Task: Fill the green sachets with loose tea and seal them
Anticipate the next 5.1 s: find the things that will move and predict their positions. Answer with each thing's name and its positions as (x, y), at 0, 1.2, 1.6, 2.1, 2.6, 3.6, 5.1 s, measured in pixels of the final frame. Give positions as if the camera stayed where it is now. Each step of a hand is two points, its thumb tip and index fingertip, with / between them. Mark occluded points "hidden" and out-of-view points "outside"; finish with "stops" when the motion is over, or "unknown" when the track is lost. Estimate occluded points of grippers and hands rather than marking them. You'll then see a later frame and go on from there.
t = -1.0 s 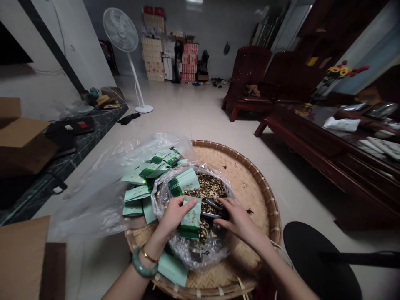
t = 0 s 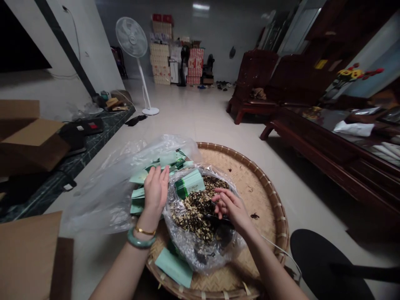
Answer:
black handheld heat sealer: (219, 220) (225, 191) (222, 188) (223, 194) (224, 200) stops
green tea sachet: (190, 182) (190, 182) (190, 182) (190, 179) (189, 179) (192, 187) (194, 199)
left hand: (162, 168)/(163, 164) (187, 189)/(188, 186) (185, 188)/(186, 187) (184, 190)/(184, 186) (185, 190)/(184, 187) (188, 187)/(189, 185) (190, 204)/(195, 188)
right hand: (219, 193)/(215, 192) (221, 202)/(223, 193) (219, 196)/(217, 186) (201, 184)/(198, 179) (201, 182)/(197, 178) (200, 185)/(200, 180) unknown

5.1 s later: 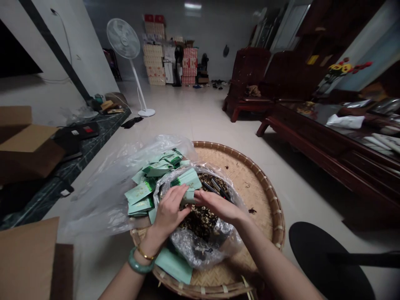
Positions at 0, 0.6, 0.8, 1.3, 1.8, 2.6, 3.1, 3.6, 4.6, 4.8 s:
green tea sachet: (190, 197) (184, 198) (178, 192) (176, 191) (176, 189) (175, 193) (176, 192) (189, 194) (188, 196) (187, 196)
handful of loose tea: hidden hidden hidden hidden hidden hidden (194, 193) (203, 182) (199, 188) (202, 189)
left hand: (187, 202)/(191, 186) (187, 202)/(186, 189) (182, 198)/(176, 185) (181, 197)/(175, 185) (181, 197)/(176, 185) (178, 201)/(174, 186) (180, 200)/(176, 184) (190, 200)/(191, 184) stops

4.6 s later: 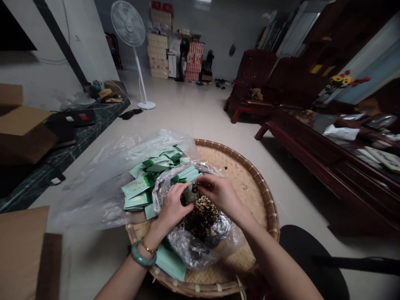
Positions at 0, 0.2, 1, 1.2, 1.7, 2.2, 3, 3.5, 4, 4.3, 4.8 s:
green tea sachet: (188, 194) (187, 194) (187, 194) (189, 195) (189, 196) (189, 196) (189, 196) (190, 197) (196, 201) stops
handful of loose tea: (201, 187) (204, 188) (216, 191) (205, 188) (199, 189) (198, 190) hidden hidden hidden hidden hidden
left hand: (190, 200)/(193, 184) (189, 200)/(191, 183) (189, 200)/(191, 183) (189, 200)/(192, 183) (190, 201)/(193, 185) (190, 202)/(193, 185) (191, 202)/(193, 185) (190, 206)/(191, 181) (201, 211)/(198, 201) (200, 222)/(201, 208) (202, 214)/(203, 204)
right hand: (201, 188)/(195, 185) (204, 183)/(200, 181) (213, 195)/(209, 190) (204, 192)/(198, 186) (201, 192)/(194, 187) (200, 190)/(192, 186) (199, 194)/(191, 188) (193, 198)/(194, 204) (201, 195)/(207, 205) (203, 194)/(212, 204) (202, 198)/(207, 207)

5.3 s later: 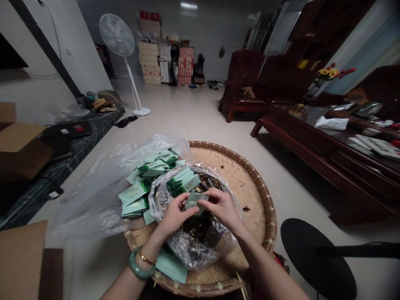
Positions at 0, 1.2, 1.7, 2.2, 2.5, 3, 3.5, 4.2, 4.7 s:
black handheld heat sealer: hidden (209, 186) (210, 191) (210, 196) (210, 200) (212, 197) (205, 198) stops
green tea sachet: (196, 203) (189, 205) (188, 207) (188, 208) (189, 211) (190, 211) (192, 214) (193, 216) (192, 217)
left hand: (199, 208)/(197, 199) (197, 206)/(196, 200) (196, 205)/(194, 202) (196, 206)/(194, 202) (199, 211)/(196, 206) (198, 210)/(197, 208) stops
right hand: (198, 201)/(200, 202) (212, 193)/(211, 183) (217, 204)/(215, 185) unknown

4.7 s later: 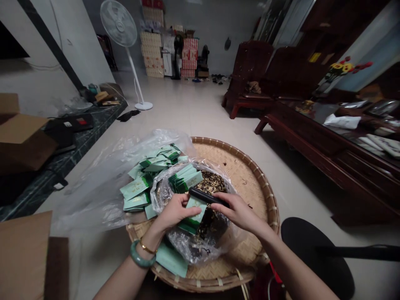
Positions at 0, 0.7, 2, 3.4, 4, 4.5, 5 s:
black handheld heat sealer: (208, 198) (212, 192) (210, 194) (217, 191) stops
green tea sachet: (194, 214) (195, 209) (156, 171) hidden hidden hidden hidden
left hand: (203, 211)/(201, 206) (202, 201)/(200, 203) (155, 169)/(142, 158) (191, 192)/(190, 187) (191, 194)/(191, 189) (193, 196)/(193, 191) (190, 192)/(191, 188)
right hand: (210, 206)/(209, 204) (208, 194)/(206, 190) (209, 192)/(206, 189) (204, 182)/(200, 172) (204, 186)/(199, 178) (203, 187)/(199, 184) (207, 190)/(207, 190)

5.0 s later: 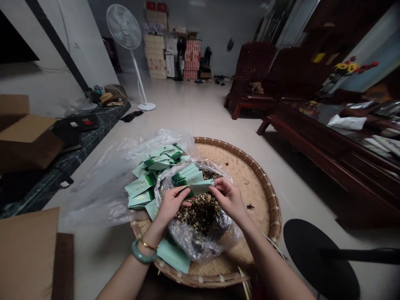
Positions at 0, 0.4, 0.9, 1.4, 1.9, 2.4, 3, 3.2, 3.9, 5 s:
green tea sachet: (200, 187) (200, 194) (199, 192) (197, 193) (189, 189) (183, 183) (183, 183) (183, 183) (181, 185) (184, 187)
handful of loose tea: hidden hidden hidden hidden hidden hidden hidden hidden (194, 193) (206, 187)
left hand: (193, 190)/(194, 187) (193, 192)/(195, 192) (190, 193)/(190, 182) (188, 199)/(192, 182) (189, 194)/(187, 181) (185, 192)/(180, 177) (185, 191)/(181, 177) (186, 191)/(180, 177) (183, 192)/(179, 178) (187, 194)/(184, 179)
right hand: (210, 188)/(209, 188) (210, 193)/(201, 199) (212, 189)/(199, 193) (206, 189)/(203, 198) (210, 204)/(205, 193) (192, 207)/(191, 194) (194, 208)/(190, 193) (195, 212)/(189, 191) (193, 203)/(186, 191) (211, 178)/(207, 179)

